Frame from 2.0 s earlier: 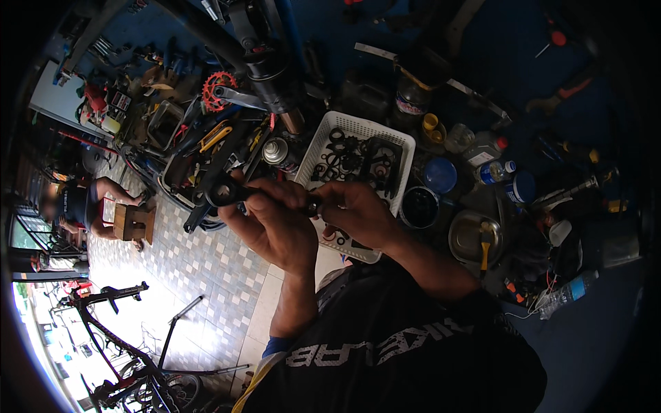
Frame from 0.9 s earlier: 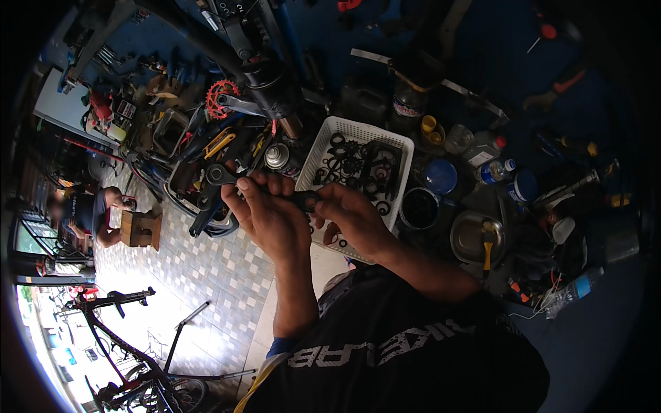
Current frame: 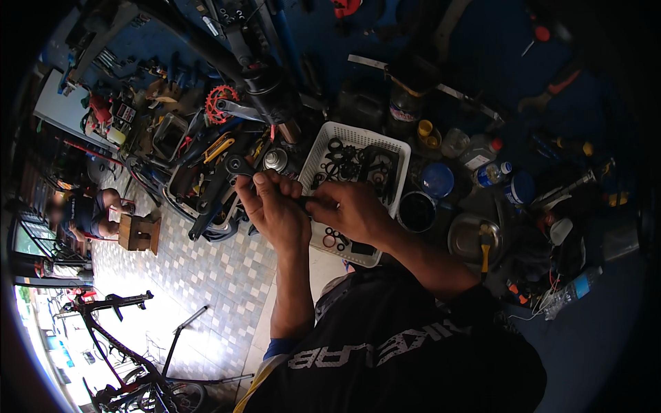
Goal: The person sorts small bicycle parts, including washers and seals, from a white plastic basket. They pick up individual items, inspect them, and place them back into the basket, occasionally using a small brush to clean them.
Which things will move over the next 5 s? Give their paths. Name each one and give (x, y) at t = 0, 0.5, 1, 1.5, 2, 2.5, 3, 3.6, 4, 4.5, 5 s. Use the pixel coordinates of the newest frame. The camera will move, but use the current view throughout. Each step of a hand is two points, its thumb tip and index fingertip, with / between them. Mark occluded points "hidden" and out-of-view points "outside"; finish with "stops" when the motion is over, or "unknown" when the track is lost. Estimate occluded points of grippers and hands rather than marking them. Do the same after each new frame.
black suspension link with bearing eyes: (274, 187) (292, 194) (316, 214) (321, 216) (315, 217) (313, 229) (316, 238) (309, 251) (319, 233) (319, 230) (312, 225)
left hand: (259, 178)/(253, 162) (279, 181)/(278, 170) (314, 203)/(314, 190) (324, 213)/(323, 199) (317, 204)/(321, 201) (301, 215)/(318, 210) (303, 224)/(326, 220) (300, 225)/(325, 236) (311, 224)/(324, 232) (310, 218)/(321, 228) (309, 216)/(319, 228)
right hand: (316, 210)/(321, 202) (357, 185)/(360, 187) (325, 194)/(327, 176) (325, 193)/(326, 186) (345, 172)/(343, 169) (376, 181)/(372, 173) (362, 192)/(352, 187) (346, 217)/(319, 222) (353, 262)/(324, 226) (339, 258)/(323, 218) (348, 251)/(324, 216)

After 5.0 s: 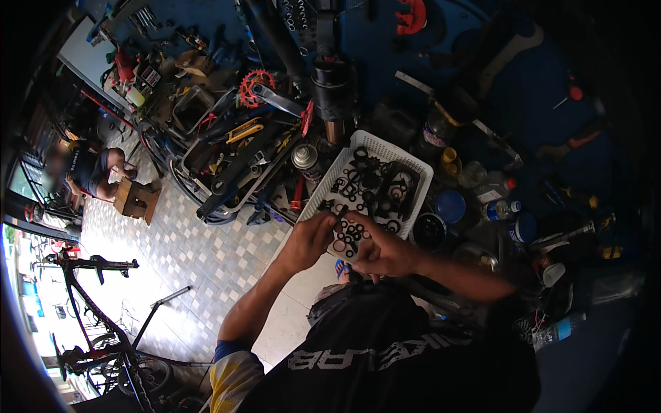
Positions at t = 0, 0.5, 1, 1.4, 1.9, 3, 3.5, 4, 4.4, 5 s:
black suspension link with bearing eyes: (333, 227) (342, 228) (334, 218) (328, 218) (336, 219) (320, 237) (302, 229) (313, 239) (318, 240) (326, 237)
left hand: (332, 217)/(338, 231) (342, 223)/(345, 232) (342, 214)/(337, 214) (318, 185)/(330, 192) (343, 188)/(338, 208) (333, 227)/(329, 235) (312, 217)/(312, 221) (317, 224)/(321, 213) (322, 221)/(320, 213) (327, 210)/(332, 211)
right hand: (363, 258)/(346, 221) (369, 250)/(354, 221) (413, 217)/(390, 198) (376, 249)/(363, 235) (367, 271)/(340, 259) (342, 299)/(313, 270) (348, 247)/(339, 236) (348, 207)/(349, 206) (343, 203)/(347, 199) (336, 207)/(342, 203)

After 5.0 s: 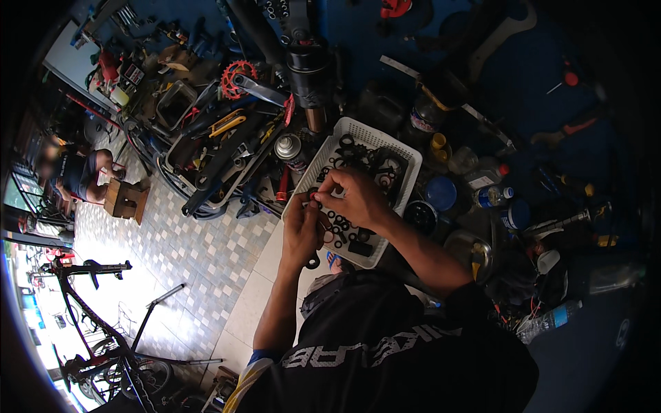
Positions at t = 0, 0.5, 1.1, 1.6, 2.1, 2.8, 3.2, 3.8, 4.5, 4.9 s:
black suspension link with bearing eyes: (312, 229) (310, 222) (307, 232) (308, 233) (275, 222) (284, 212) (291, 203) (289, 202) (289, 200) (289, 197)
small red bearing seal: (314, 196) (313, 196) (312, 197) (312, 197) (253, 195) (259, 192) (264, 183) (262, 181) (254, 182) (253, 180)
small red bearing seal: hidden hidden hidden hidden hidden (334, 199) (321, 222) (320, 223) (324, 219) (326, 215)
left hand: (312, 201)/(317, 202) (310, 201)/(314, 208) (313, 209)/(313, 206) (314, 210)/(311, 204) (256, 201)/(269, 193) (267, 196)/(279, 188) (275, 185)/(284, 181) (272, 184)/(282, 181) (266, 182)/(274, 182) (267, 181)/(279, 181)
right hand: (321, 197)/(327, 193) (317, 199)/(317, 191) (316, 198)/(314, 192) (315, 198)/(314, 192) (348, 185)/(343, 180) (339, 199)/(336, 195) (338, 235)/(329, 228) (333, 239)/(327, 230) (333, 222)/(329, 206) (326, 216)/(323, 219)

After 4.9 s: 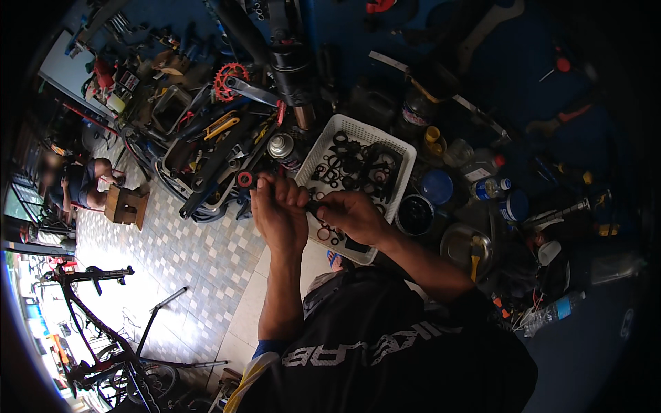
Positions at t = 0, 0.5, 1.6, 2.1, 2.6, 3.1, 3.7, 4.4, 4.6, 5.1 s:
black suspension link with bearing eyes: (282, 195) (278, 201) (272, 207) (284, 210) (305, 218) (339, 198) (318, 184) (323, 167) stops
left hand: (259, 180)/(270, 180) (251, 185)/(266, 187) (230, 186)/(252, 203) (261, 190)/(271, 206) (291, 188)/(301, 211) (259, 202)/(265, 188) (241, 208)/(275, 208) (292, 201)/(300, 201) (326, 201)/(328, 203) (342, 188)/(344, 190)
right hand: (320, 213)/(318, 216) (321, 219)/(312, 217) (333, 237)/(320, 205) (318, 244)/(318, 219) (318, 244)/(328, 229) (349, 222)/(356, 217) (313, 190)/(315, 196) (352, 207)/(359, 207) (354, 213)/(352, 213) (347, 205)/(357, 200)

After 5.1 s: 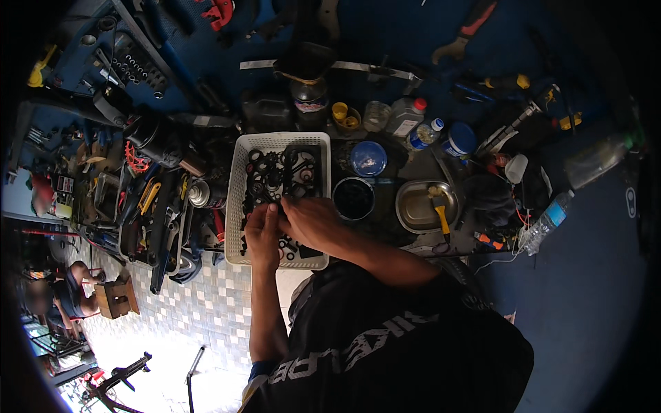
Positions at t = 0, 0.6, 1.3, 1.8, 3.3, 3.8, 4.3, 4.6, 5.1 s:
black suspension link with bearing eyes: (282, 212) (270, 230) (277, 233) (278, 232) (274, 236) (270, 232) (242, 213) stops
blue grease syringe: hidden hidden (357, 140) (328, 182) (314, 196) (312, 174) (313, 227) (307, 227) (304, 238)
left hand: (270, 207)/(275, 206) (264, 219)/(267, 216) (278, 218)/(273, 219) (280, 218)/(273, 222) (277, 217)/(270, 221) (263, 211)/(263, 214) (225, 195)/(228, 200) stops
right hand: (282, 220)/(291, 210) (389, 186)/(380, 171) (418, 121)/(347, 123) (396, 154)/(328, 197) (365, 170)/(315, 212) (377, 148)/(316, 191) (361, 199)/(317, 247) (345, 203)/(309, 249) (332, 217)/(310, 255)

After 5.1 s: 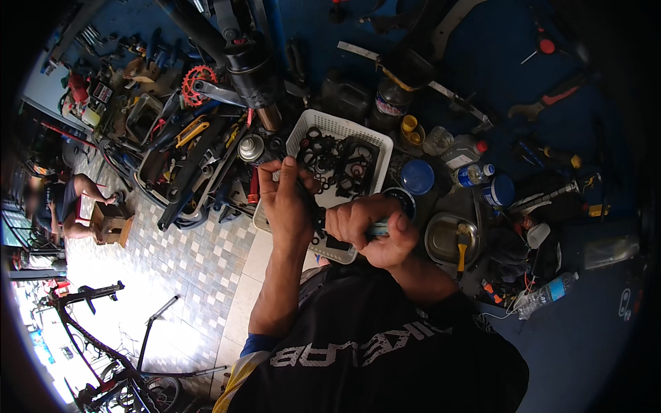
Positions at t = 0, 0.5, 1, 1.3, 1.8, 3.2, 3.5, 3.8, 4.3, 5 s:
black suspension link with bearing eyes: (299, 186) (300, 186) (298, 182) (285, 195) (258, 221) (259, 217) (262, 215) (264, 214) (254, 217) (243, 221)
blue grease syringe: (370, 227) (374, 217) (372, 215) (451, 137) (408, 173) hidden hidden hidden hidden hidden
left hand: (288, 160)/(286, 166) (292, 160)/(289, 166) (287, 158)/(284, 163) (274, 174)/(273, 177) (240, 209)/(251, 199) (242, 210)/(248, 204) (245, 207)/(251, 201) (246, 205)/(253, 200) (236, 209)/(240, 203) (223, 214)/(231, 204)
right hand: (411, 216)/(362, 246) (412, 203)/(365, 236) (412, 198)/(364, 229) (468, 153)/(448, 115) (412, 183)/(411, 167) (317, 201)/(314, 194) (320, 204)/(317, 201) (334, 210)/(332, 203) (339, 203)/(332, 198) (338, 227)/(332, 220)

